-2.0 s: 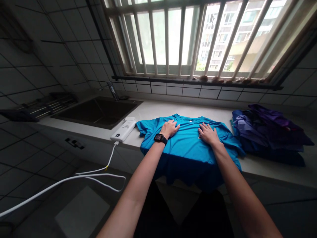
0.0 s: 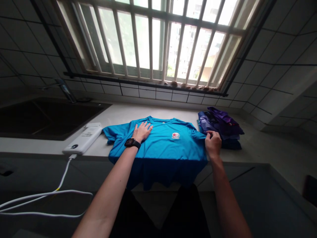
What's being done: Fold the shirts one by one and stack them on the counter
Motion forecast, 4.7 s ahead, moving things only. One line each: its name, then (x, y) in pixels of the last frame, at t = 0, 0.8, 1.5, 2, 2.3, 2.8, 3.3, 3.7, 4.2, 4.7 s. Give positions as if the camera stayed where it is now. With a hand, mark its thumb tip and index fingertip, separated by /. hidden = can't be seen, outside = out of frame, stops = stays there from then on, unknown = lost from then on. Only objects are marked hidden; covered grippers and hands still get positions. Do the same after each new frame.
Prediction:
left hand: (151, 127)/(151, 124) (153, 125)/(144, 124) stops
right hand: (209, 134)/(205, 132) (177, 127)/(176, 124) (164, 132)/(160, 129) (183, 122)/(184, 120) (171, 128)/(171, 125) (201, 137)/(204, 143) (200, 139)/(197, 138) (195, 135)/(192, 136) (199, 134)/(194, 128) (183, 134)/(181, 133)

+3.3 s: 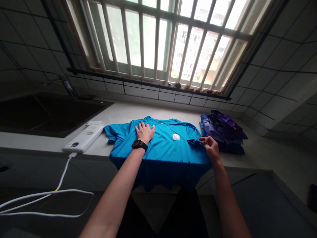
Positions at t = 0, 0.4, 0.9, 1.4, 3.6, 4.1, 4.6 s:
turquoise T-shirt with white print: (159, 151) (159, 151) (159, 152) (160, 151) (170, 152) stops
right hand: (203, 142)/(200, 141) (198, 138)/(195, 138) (202, 136)/(197, 130) (186, 136)/(184, 135) (184, 132)/(184, 128) stops

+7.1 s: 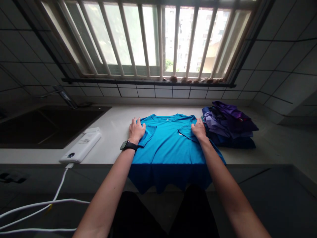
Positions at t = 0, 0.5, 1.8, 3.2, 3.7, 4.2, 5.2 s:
turquoise T-shirt with white print: (169, 151) (170, 151) (171, 155) (168, 150) (167, 150) (168, 153) (165, 141)
left hand: (143, 124)/(140, 119) (142, 131)/(142, 118) (150, 144)/(150, 140) (151, 125)/(148, 122) (147, 121)/(148, 118) (141, 136)/(142, 132) unknown
right hand: (193, 124)/(194, 119) (194, 126)/(194, 118) (188, 134)/(184, 131) (180, 126)/(176, 124) (179, 122)/(176, 121) (194, 137)/(197, 136) (182, 125)/(180, 124)

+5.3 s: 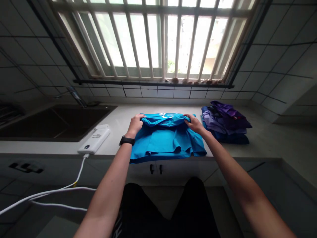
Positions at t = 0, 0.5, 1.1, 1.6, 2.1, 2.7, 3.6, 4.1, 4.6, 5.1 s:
left hand: (142, 123)/(148, 120) (140, 151)/(150, 147) (157, 156)/(158, 152) (148, 141)/(147, 134) (142, 142)/(138, 136) (148, 132)/(146, 127) (160, 129)/(156, 123) (162, 126)/(161, 121) (154, 151)/(155, 150) (147, 160)/(153, 151)
right hand: (184, 122)/(183, 121) (192, 149)/(189, 139) (183, 153)/(182, 149) (182, 136)/(181, 128) (184, 135)/(186, 128) (183, 146)/(190, 139) (181, 148)/(179, 141) (179, 147)/(178, 141) (180, 150)/(178, 141) (193, 161)/(180, 156)

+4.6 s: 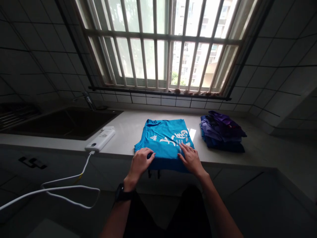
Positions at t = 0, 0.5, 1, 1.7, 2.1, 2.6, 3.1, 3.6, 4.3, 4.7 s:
turquoise T-shirt with white print: (165, 143) (166, 143) (166, 145) (169, 138) (167, 139) (168, 140) (168, 138) (169, 138) (168, 139) (168, 141)
left hand: (154, 153)/(155, 153) (146, 162)/(153, 154) (139, 162)/(145, 160) (154, 133)/(156, 127) (159, 141)/(159, 135) (159, 141)/(158, 136) (159, 141)/(158, 136) (159, 142)/(156, 136) (161, 144)/(154, 143) (174, 152)/(162, 150)
right hand: (179, 154)/(177, 145) (191, 167)/(179, 161) (199, 166)/(187, 160) (183, 128)/(181, 122) (177, 141)/(178, 135) (168, 142)/(169, 136) unknown

